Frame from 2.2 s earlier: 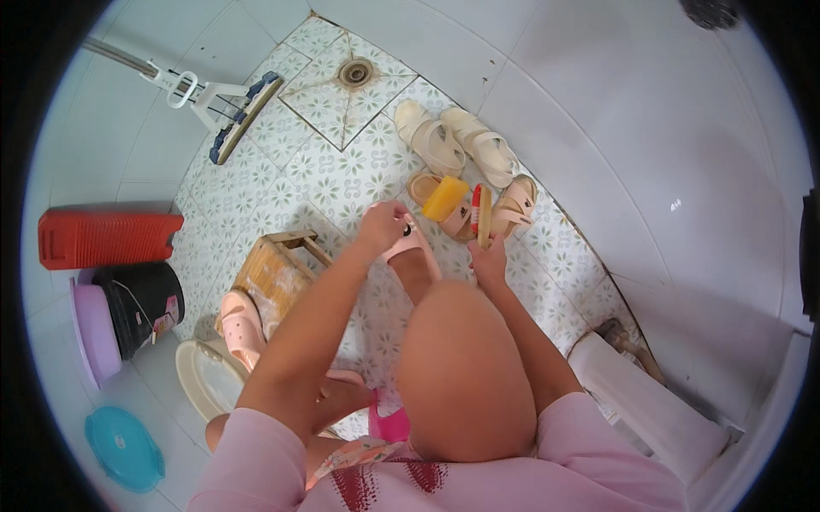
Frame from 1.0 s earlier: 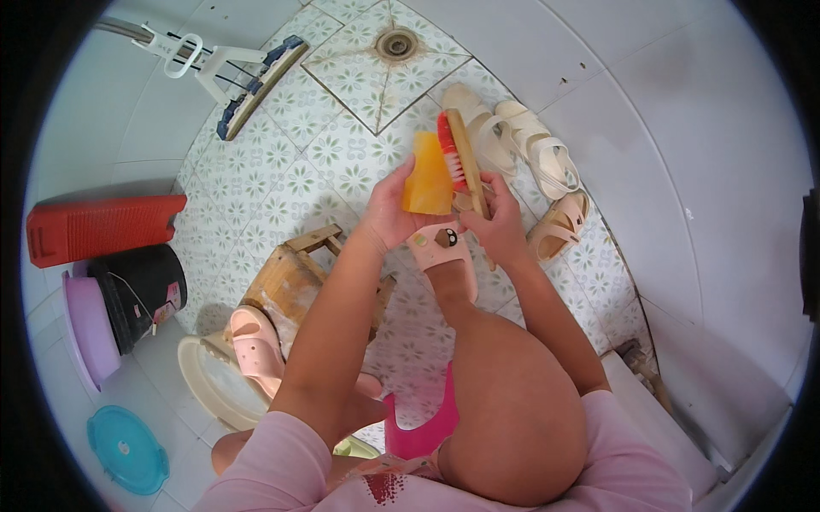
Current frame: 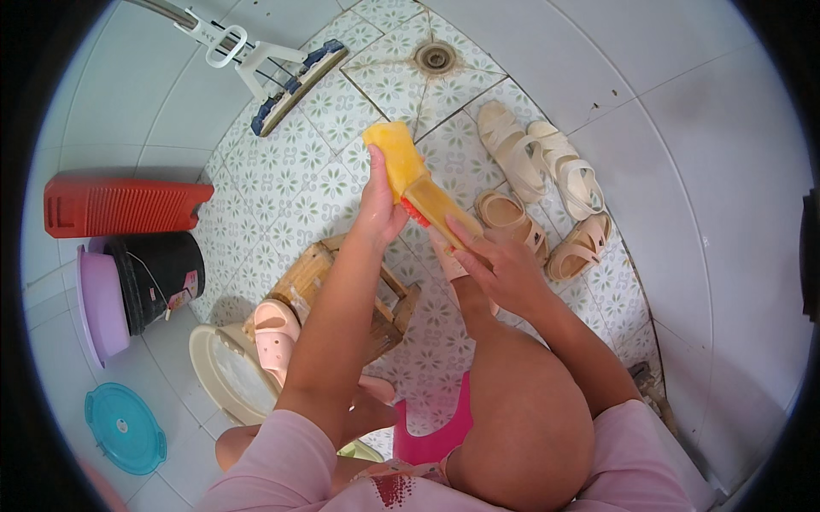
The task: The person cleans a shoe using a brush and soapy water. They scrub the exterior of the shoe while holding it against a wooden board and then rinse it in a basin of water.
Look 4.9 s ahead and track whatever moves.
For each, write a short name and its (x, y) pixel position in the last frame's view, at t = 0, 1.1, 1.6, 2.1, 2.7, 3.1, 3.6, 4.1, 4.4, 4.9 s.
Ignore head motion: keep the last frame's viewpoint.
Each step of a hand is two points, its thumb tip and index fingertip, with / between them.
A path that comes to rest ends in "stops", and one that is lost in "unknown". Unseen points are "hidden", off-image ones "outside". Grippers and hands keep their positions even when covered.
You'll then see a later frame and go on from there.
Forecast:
wooden scrub brush with red bristles: (446, 215) (491, 228) (571, 252) (565, 251) (560, 249) (558, 218) (341, 411) (366, 366) (370, 366) (374, 355)
yellow soap bar: (396, 154) (432, 184) (515, 235) (523, 227) (523, 226) (523, 242) stops
pink clog shoe: (277, 337) (277, 337) (277, 337) (277, 337) (277, 337) (277, 337) (288, 333) (308, 354) (312, 348) (311, 341)
left hand: (368, 144)/(411, 145) (400, 161)/(442, 166) (513, 222)/(517, 236) (524, 235)/(512, 221) (513, 244)/(506, 230) (370, 328)/(376, 326) (311, 319)/(302, 318) (318, 350)/(320, 343) (328, 332)/(330, 341) (338, 331)/(342, 338)
right hand: (462, 253)/(456, 212) (501, 264)/(496, 226) (583, 243)/(566, 270) (578, 242)/(557, 263) (573, 242)/(554, 262) (576, 214)/(549, 234) (333, 421)/(326, 391) (361, 372)/(359, 356) (371, 386)/(363, 345) (379, 376)/(378, 336)

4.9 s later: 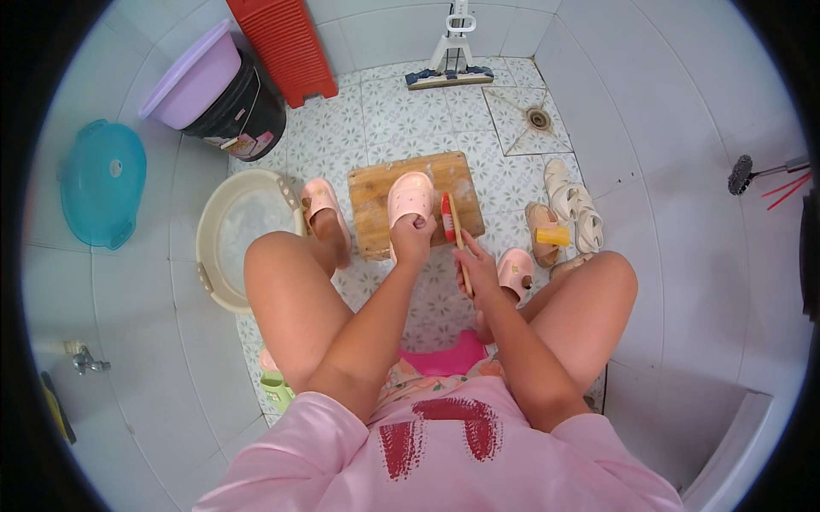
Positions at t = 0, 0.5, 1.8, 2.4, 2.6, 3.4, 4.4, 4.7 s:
wooden scrub brush with red bristles: (456, 239) (453, 224) (437, 229) (440, 230) (442, 223) (451, 206) (425, 229) (431, 188)
pink clog shoe: (411, 209) (421, 210) (414, 194) (416, 193) (417, 196) (419, 197) (423, 188) (410, 198)
left hand: (431, 216)/(423, 227) (421, 208)/(422, 204) (418, 241)/(412, 216) (416, 237)/(416, 214) (415, 239)/(416, 218) (416, 238)/(412, 213) (414, 233)/(411, 221) (409, 237)/(406, 228)
right hand: (456, 252)/(462, 231) (449, 257)/(460, 223) (437, 259)/(432, 222) (439, 255)/(436, 218) (443, 249)/(440, 213) (444, 224)/(450, 215) (433, 263)/(426, 229) (435, 217)/(431, 184)

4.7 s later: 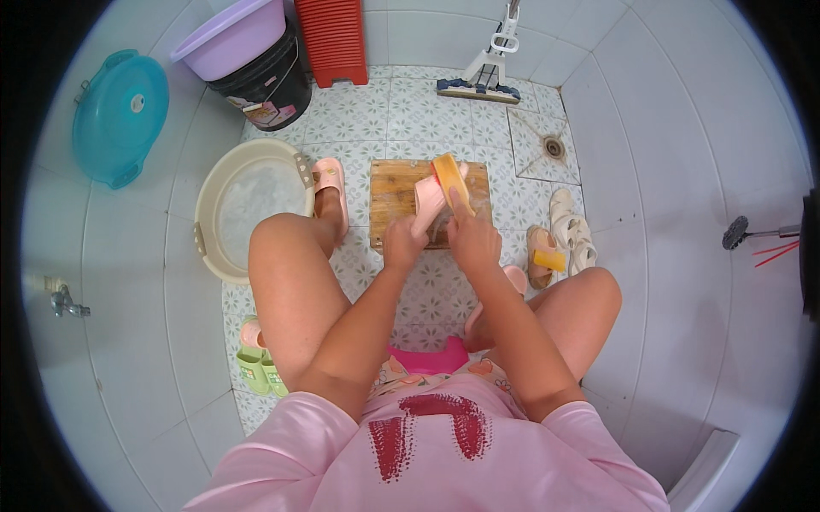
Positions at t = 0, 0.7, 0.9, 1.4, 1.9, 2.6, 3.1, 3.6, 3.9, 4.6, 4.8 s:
wooden scrub brush with red bristles: (455, 192) (464, 202) (469, 199) (458, 214) (439, 237) (443, 216) (469, 225) (464, 235) (466, 230) (447, 196) (454, 206)
pink clog shoe: (429, 198) (435, 199) (439, 199) (433, 200) (448, 192) (450, 192) (425, 197) (426, 204) stops
left hand: (420, 235)/(418, 226) (424, 232)/(422, 221) (427, 233)/(425, 221) (431, 235)/(426, 218) (430, 233)/(424, 216) (433, 235)/(423, 220) (409, 240)/(408, 212) (447, 209)/(435, 206) (427, 192)/(429, 197) (418, 202)/(420, 203) (419, 194)/(421, 192)
right hand: (453, 221)/(455, 188) (464, 235)/(459, 203) (466, 229)/(463, 194) (455, 256)/(453, 212) (444, 277)/(436, 231) (448, 255)/(440, 213) (455, 247)/(474, 203) (454, 264)/(469, 225) (458, 247)/(470, 219) (437, 217)/(441, 191) (446, 234)/(448, 207)

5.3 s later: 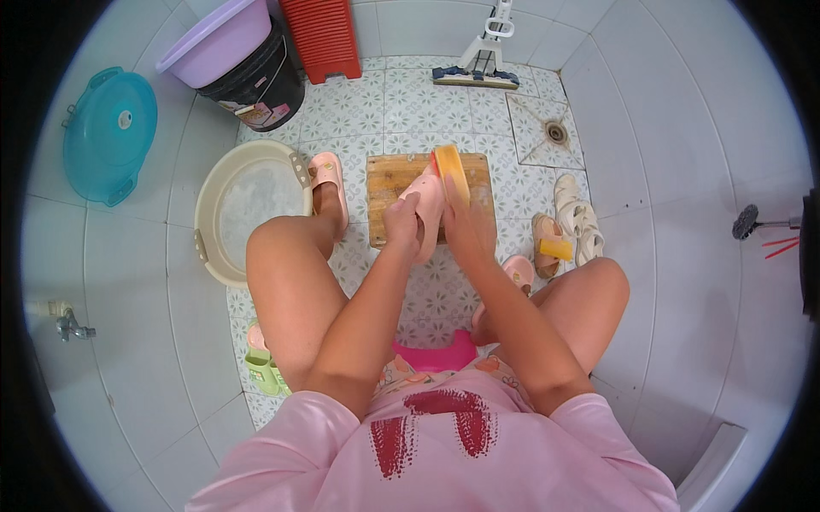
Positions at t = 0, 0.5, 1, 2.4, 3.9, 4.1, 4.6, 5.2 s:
wooden scrub brush with red bristles: (454, 180) (450, 184) (443, 207) (459, 198) (461, 225) (450, 204) (456, 210) (464, 230)
left hand: (415, 194)/(418, 196) (414, 196)/(417, 200) (408, 198)/(412, 206) (411, 194)/(425, 206) (426, 199)/(429, 205) (425, 200)/(430, 196) (424, 196)/(434, 192) (404, 186)/(420, 193)
right hand: (447, 210)/(451, 180) (445, 210)/(445, 182) (440, 234)/(442, 205) (450, 221)/(457, 197) (457, 239)/(462, 209) (450, 223)/(448, 199) (454, 232)/(452, 209) (460, 253)/(457, 229)

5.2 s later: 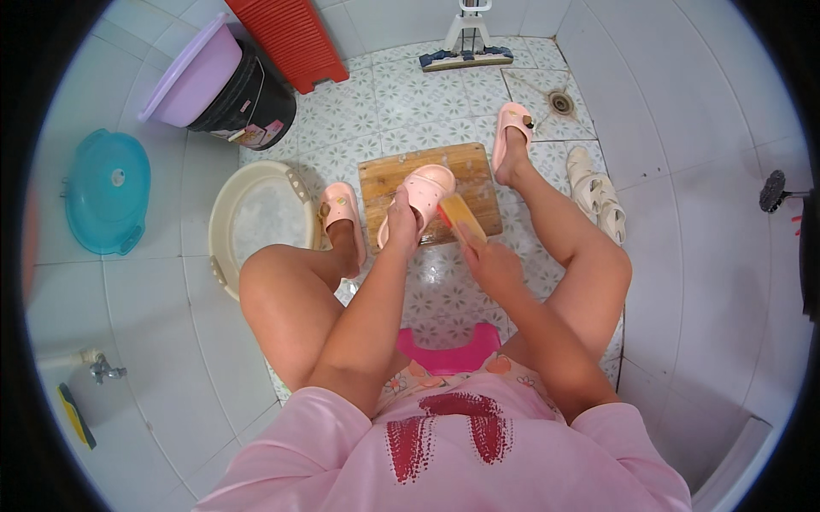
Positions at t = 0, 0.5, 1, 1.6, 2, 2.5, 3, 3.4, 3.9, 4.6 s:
pink clog shoe: (419, 200) (414, 199) (410, 204) (413, 202) (414, 193) (408, 217) stops
left hand: (400, 187)/(419, 191) (390, 191)/(409, 189) (397, 197)/(407, 199) (411, 197)/(414, 214) (430, 196)/(429, 181) (440, 181)/(445, 176) (419, 146)/(418, 142) (419, 127)/(413, 126) (405, 146)/(406, 129) (386, 180)/(386, 172)
right hand: (463, 252)/(458, 227) (454, 265)/(451, 238) (451, 238)/(473, 199) (464, 247)/(456, 210) (475, 261)/(462, 229) (468, 266)/(454, 227) (469, 248)/(461, 207) (471, 248)/(467, 212) (472, 244)/(470, 213) (475, 225)/(465, 216)

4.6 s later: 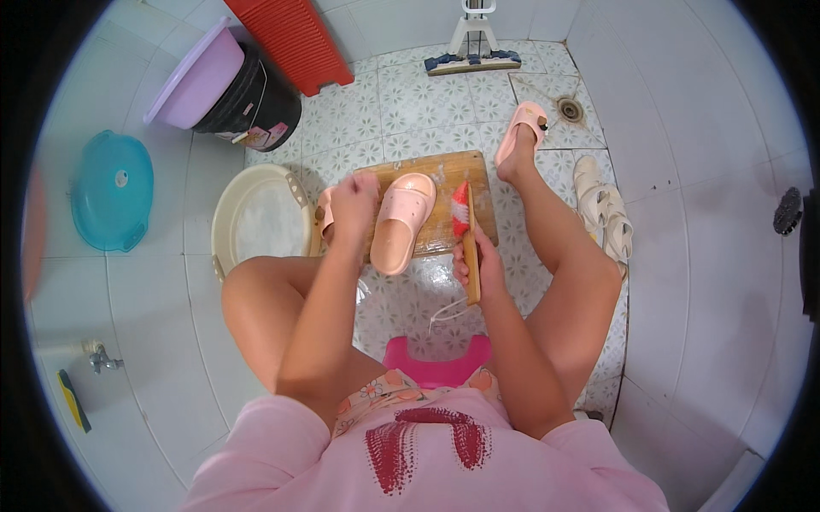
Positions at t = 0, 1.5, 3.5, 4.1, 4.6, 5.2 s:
wooden scrub brush with red bristles: (468, 241) (437, 215) (474, 250) (478, 251) (476, 254) (439, 235)
pink clog shoe: (402, 221) (423, 210) (417, 215) (417, 215) (426, 211) (418, 226)
left hand: (378, 189)/(378, 181) (417, 225)/(413, 207) (415, 290)/(419, 284) (410, 273)/(407, 266) (431, 221)/(421, 222) (406, 199)/(420, 201)
right hand: (468, 237)/(459, 227) (438, 231)/(433, 190) (463, 262)/(492, 220) (465, 252)/(492, 220) (474, 250)/(486, 226) (439, 265)/(436, 222)

